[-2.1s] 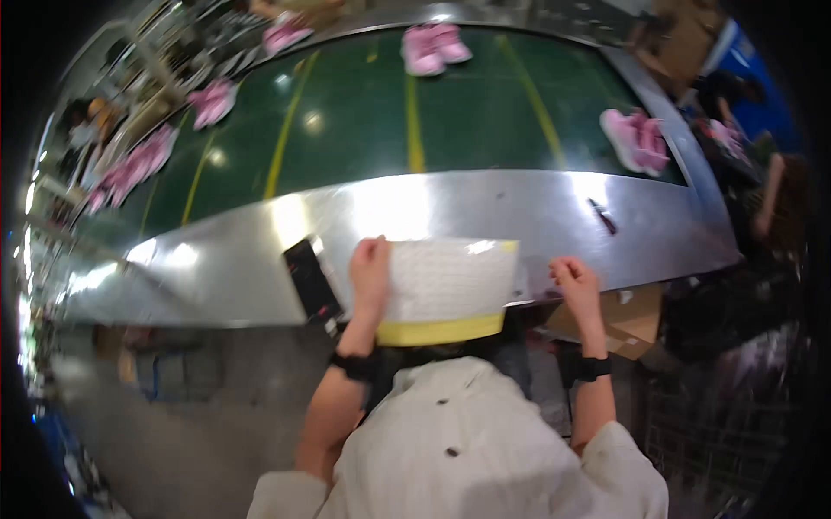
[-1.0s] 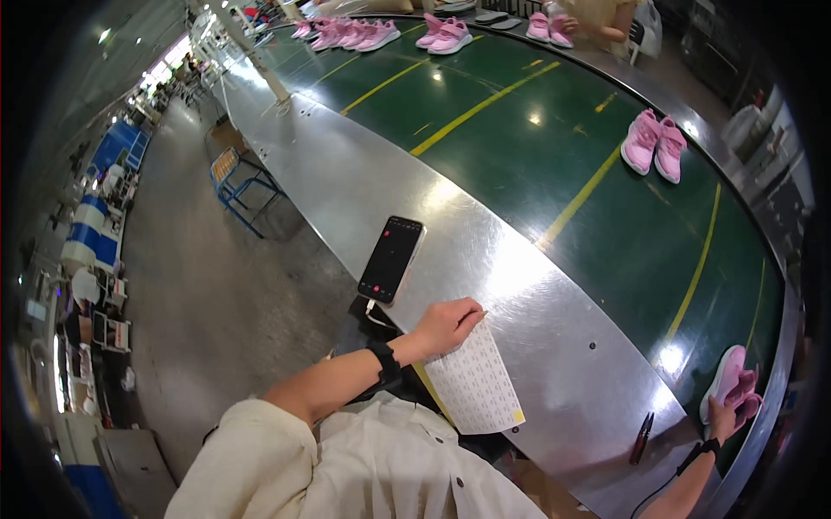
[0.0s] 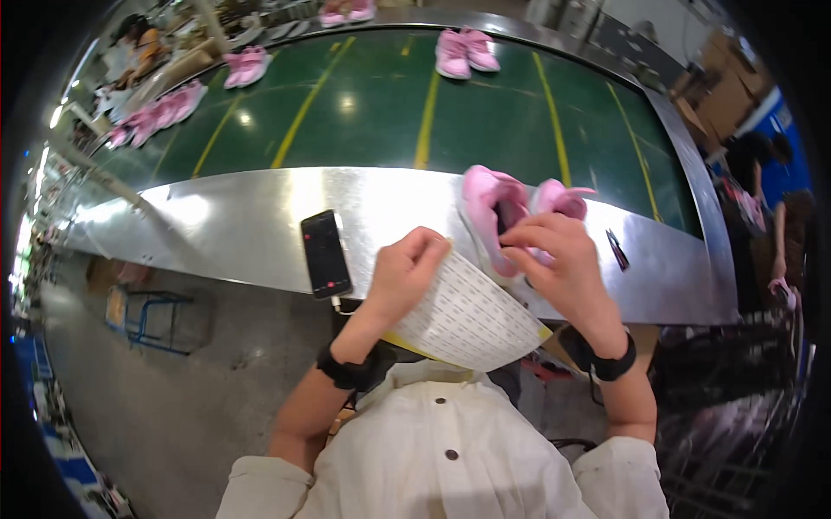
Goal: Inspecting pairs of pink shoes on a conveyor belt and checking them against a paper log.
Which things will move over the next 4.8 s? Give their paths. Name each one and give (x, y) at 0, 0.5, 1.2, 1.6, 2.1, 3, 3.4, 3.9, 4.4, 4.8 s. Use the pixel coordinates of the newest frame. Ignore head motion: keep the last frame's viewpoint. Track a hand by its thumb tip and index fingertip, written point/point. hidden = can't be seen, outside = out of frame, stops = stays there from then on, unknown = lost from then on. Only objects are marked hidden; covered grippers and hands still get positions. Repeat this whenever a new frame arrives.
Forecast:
white and yellow sticker sheet: (467, 318) (474, 332) (484, 335) (494, 332) (492, 336) (497, 337) (498, 338) (499, 338) (499, 339) (492, 325)
pair of pink sneakers: (522, 218) (535, 226) stops
left hand: (444, 244)/(443, 248) (462, 255)/(459, 263) (474, 257)/(471, 268) (496, 265)/(490, 265) (475, 286)/(478, 280) (475, 288)/(479, 282) (476, 288)/(479, 284) (476, 287)/(478, 284) (477, 287)/(480, 283) (459, 283)/(456, 281)
right hand: (514, 253)/(515, 243) (483, 274)/(481, 262) (495, 279)/(500, 273) (540, 233)/(545, 233) (501, 248)/(501, 250) (497, 247)/(497, 244) (494, 247)/(494, 243) (489, 250)/(490, 245) (499, 247)/(498, 239) (529, 278)/(537, 250)

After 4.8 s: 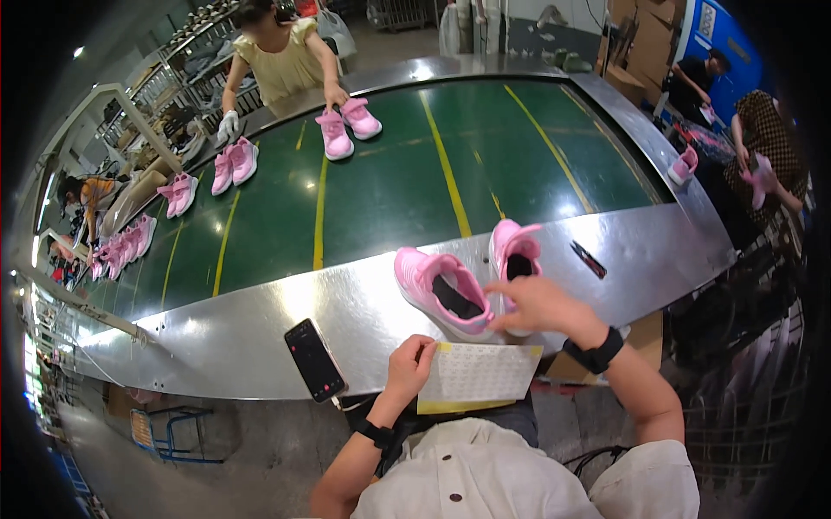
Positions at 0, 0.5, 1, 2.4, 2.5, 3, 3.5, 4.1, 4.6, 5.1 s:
white and yellow sticker sheet: (478, 375) (482, 376) (483, 368) (465, 354) (464, 356) (466, 361) stops
pair of pink sneakers: (474, 283) (507, 231) (482, 109) (387, 113) stops
left hand: (432, 348)/(429, 347) (440, 348)/(436, 346) (454, 348)/(449, 349) (441, 315)/(440, 310) (446, 317)/(445, 310) (459, 330)/(457, 323) (461, 330)/(456, 325) (465, 334)/(460, 331) stops
right hand: (493, 324)/(494, 292) (497, 238)/(505, 244) (492, 70)/(488, 72) (483, 323)/(486, 319) stops

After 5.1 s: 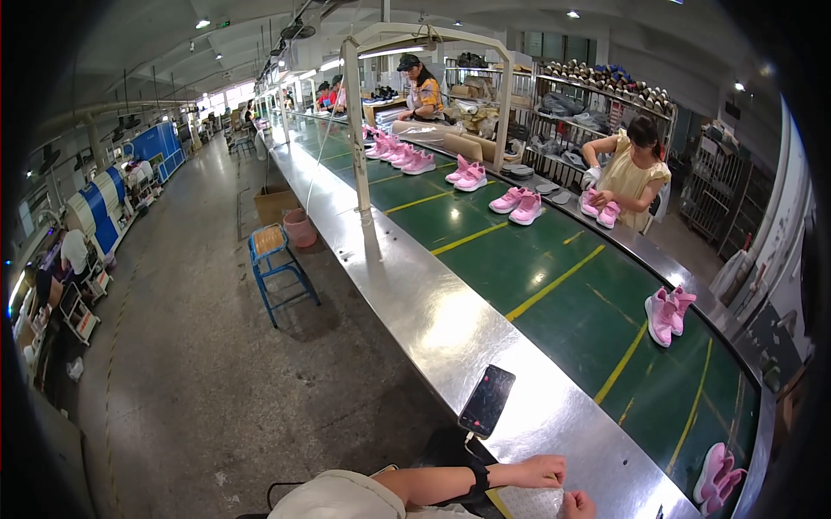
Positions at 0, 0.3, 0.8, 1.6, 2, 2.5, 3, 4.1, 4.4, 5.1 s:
white and yellow sticker sheet: (527, 502) (527, 503) (528, 509) (517, 500) (513, 503) (520, 509) (533, 514) (557, 500) (555, 504) outside
pair of pink sneakers: (718, 479) (718, 479) (718, 479) (718, 479) (718, 479) (716, 459) (701, 446) (633, 464) (633, 464) (621, 465)
left hand: (556, 487)/(555, 482) (555, 489)/(554, 484) (558, 488)/(554, 482) (532, 476)/(530, 471) (520, 470)/(523, 468) (519, 474)/(520, 471) (527, 481)/(528, 478) (577, 465)/(578, 470) (575, 468)/(574, 475) (571, 489)/(570, 486)
right hand: (568, 494)/(567, 494) (567, 496)/(565, 496) (566, 497)/(566, 497) (538, 487)/(540, 487) (543, 483)/(545, 483) (685, 471)/(703, 461) (676, 458)/(685, 461) (593, 483)/(602, 469) (592, 486)/(596, 480) (599, 472)/(602, 469)

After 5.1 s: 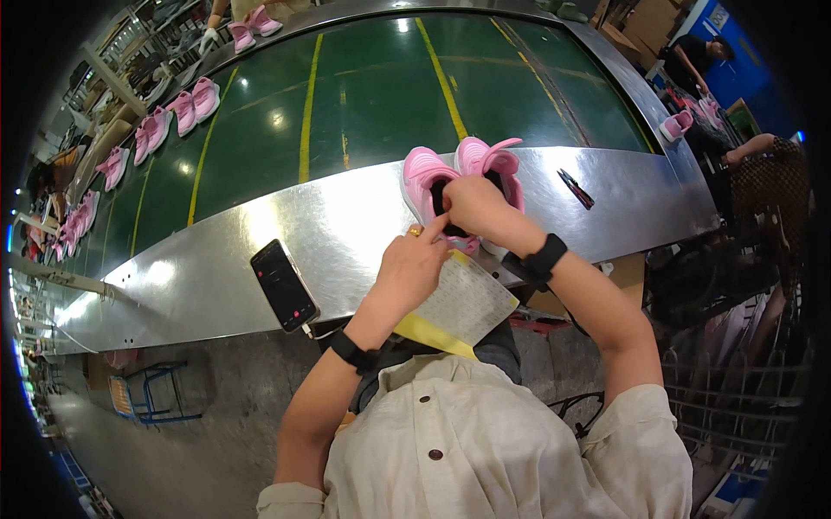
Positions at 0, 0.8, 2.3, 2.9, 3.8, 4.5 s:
white and yellow sticker sheet: (457, 305) (455, 313) (443, 311) (436, 313) (435, 310) (457, 319)
pair of pink sneakers: (464, 188) (455, 200) (454, 185) (456, 191) (464, 195) (454, 80)
left hand: (441, 258)/(437, 256) (414, 281)/(420, 273) (410, 279)/(408, 277) (425, 275)/(416, 273) (435, 278)/(427, 278) (420, 300)/(415, 297)
right hand: (451, 214)/(451, 208) (432, 225)/(434, 221) (437, 248)/(441, 228) (447, 245)/(456, 228) (484, 248)/(478, 218) (453, 42)/(454, 43)

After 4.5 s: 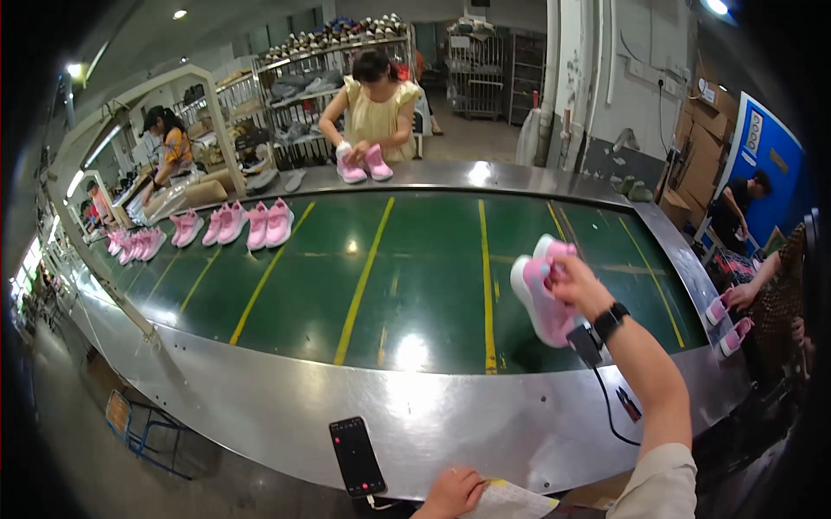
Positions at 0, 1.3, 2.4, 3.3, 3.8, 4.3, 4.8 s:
white and yellow sticker sheet: (513, 502) (502, 483) (499, 492) (484, 496) (497, 492) (508, 489) (531, 494)
pair of pink sneakers: (547, 291) (399, 179) stops
pair of pink sneakers: hidden (667, 333) (667, 333) (655, 305) (642, 310) (614, 337) (577, 428)
left hand: (484, 484)/(480, 481) (482, 443)/(486, 440) (486, 455)/(483, 453) (444, 468)/(438, 467) (443, 484)/(441, 480) (470, 470)/(465, 468) (506, 478)/(504, 474)
right hand: (553, 254)/(552, 253) (526, 458)/(524, 443) (525, 462)/(527, 458) (654, 326)/(677, 309) (650, 308)/(667, 292) (625, 336)/(644, 301) (589, 417)/(617, 382)

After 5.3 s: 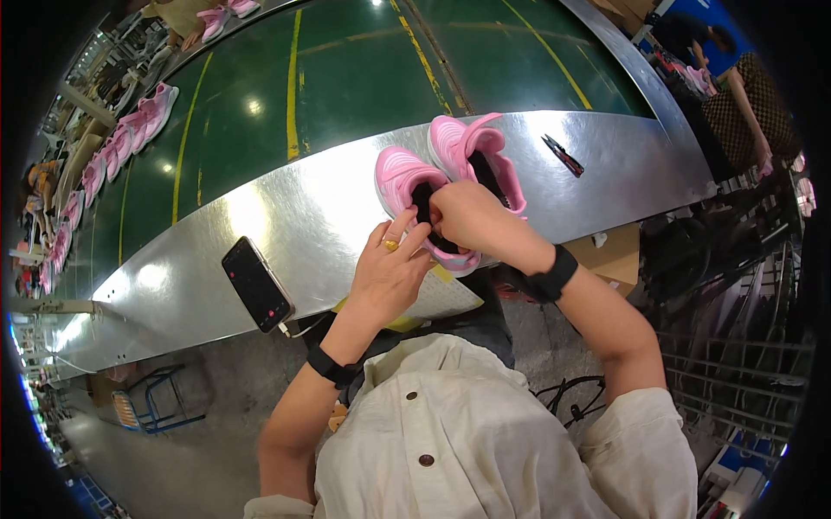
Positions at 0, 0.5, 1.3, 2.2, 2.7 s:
white and yellow sticker sheet: (435, 296) (437, 283) (448, 278) (453, 282) (439, 278)
pair of pink sneakers: (451, 188) (434, 186) (440, 179) (457, 178) (452, 169)
left hand: (424, 264)/(422, 263) (412, 287)/(412, 283) (426, 280)/(423, 278) (429, 274)/(429, 271) (401, 273)/(395, 273)
right hand: (441, 225)/(439, 223) (431, 240)/(432, 234) (443, 234)/(444, 225) (444, 242)/(442, 225) (468, 255)/(456, 211)

